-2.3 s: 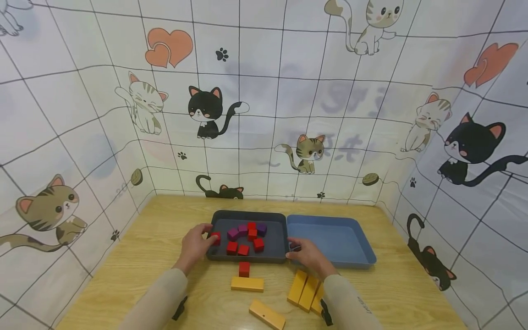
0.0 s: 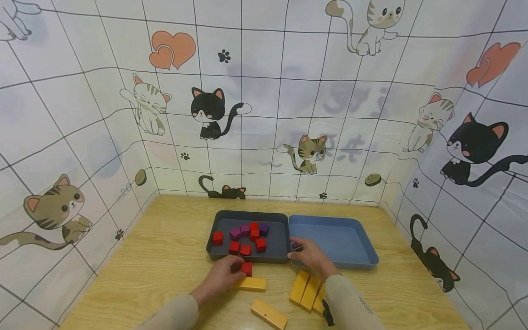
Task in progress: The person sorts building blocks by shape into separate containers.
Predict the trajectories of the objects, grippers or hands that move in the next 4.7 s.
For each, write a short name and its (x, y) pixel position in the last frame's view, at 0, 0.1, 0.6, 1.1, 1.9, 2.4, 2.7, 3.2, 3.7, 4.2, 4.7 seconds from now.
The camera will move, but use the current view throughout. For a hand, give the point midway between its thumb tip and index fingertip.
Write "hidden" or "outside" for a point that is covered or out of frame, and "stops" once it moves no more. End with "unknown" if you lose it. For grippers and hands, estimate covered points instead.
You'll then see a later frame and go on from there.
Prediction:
red cube block: (247, 270) (247, 270) (247, 269) (247, 253) (247, 232) (247, 230) (246, 240) stops
left hand: (248, 270) (248, 270) (248, 269) (247, 253) (246, 233) (245, 232) (245, 231) (243, 232) (242, 236) (232, 241) (231, 241)
right hand: (292, 247) (292, 248) (291, 248) (292, 248) (291, 247) (291, 248) (291, 247) (291, 247) (315, 239) (374, 240) (377, 251)

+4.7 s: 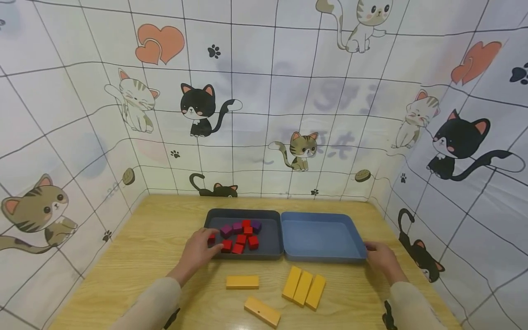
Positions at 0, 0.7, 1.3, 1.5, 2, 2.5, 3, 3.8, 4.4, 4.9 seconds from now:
dark gray tray: (243, 234) (223, 232) (205, 231) (200, 230) stops
light blue tray: (323, 237) (304, 236) (287, 234) (281, 233) stops
left hand: (224, 240) (224, 240) (225, 241) (226, 242) (229, 250) (233, 257) (233, 261) (233, 274) (235, 277) (239, 280)
right hand: (367, 246) (347, 247) (329, 245) (324, 244) stops

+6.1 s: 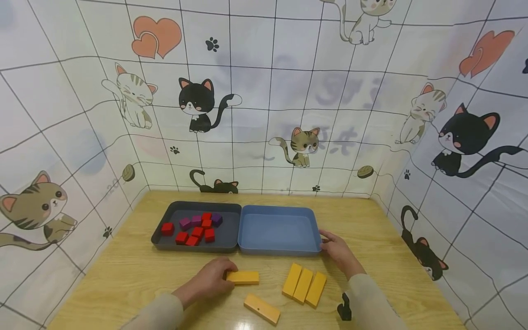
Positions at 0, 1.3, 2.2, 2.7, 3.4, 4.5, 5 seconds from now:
yellow rectangular block: (243, 277) (263, 235) (267, 247) stops
left hand: (238, 280) (259, 239) (268, 240) (267, 240) (259, 258) (261, 291) (259, 304)

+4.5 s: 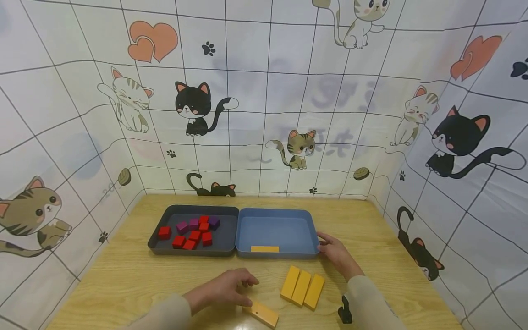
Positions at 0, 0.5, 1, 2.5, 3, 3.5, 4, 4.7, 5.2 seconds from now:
yellow rectangular block with a dark dot: (261, 312) (261, 312) (260, 312) (260, 277) (258, 258) (258, 242) (262, 235) (266, 235) (266, 237)
left hand: (259, 294) (257, 307) (254, 309) (255, 278) (253, 261) (254, 246) (258, 238) (262, 236) (263, 239)

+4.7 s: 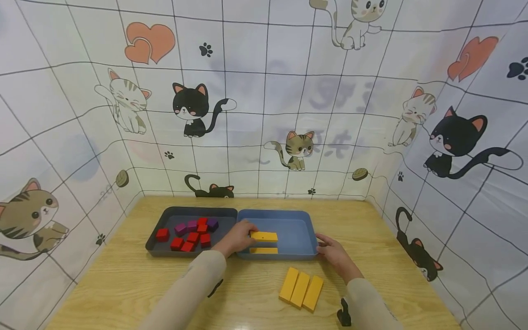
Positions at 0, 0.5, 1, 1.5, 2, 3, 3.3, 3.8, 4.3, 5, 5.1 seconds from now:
left hand: (260, 238) (261, 240) (261, 240) (266, 240) (268, 249) (284, 268) (288, 277) (291, 284) (285, 280) stops

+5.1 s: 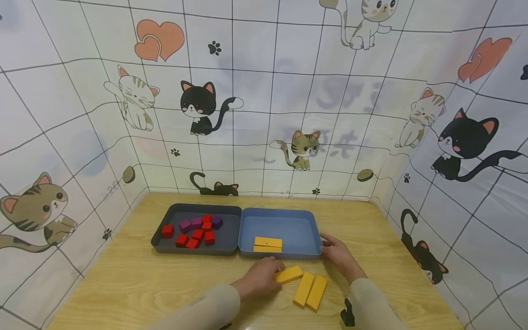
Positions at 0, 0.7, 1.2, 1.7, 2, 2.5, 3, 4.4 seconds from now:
yellow rectangular block: (289, 274) (283, 274) (281, 263) (273, 238) (268, 230) (265, 223) (267, 224) (270, 233)
left hand: (286, 280) (279, 277) (278, 266) (271, 242) (267, 232) (263, 225) (265, 225) (270, 227)

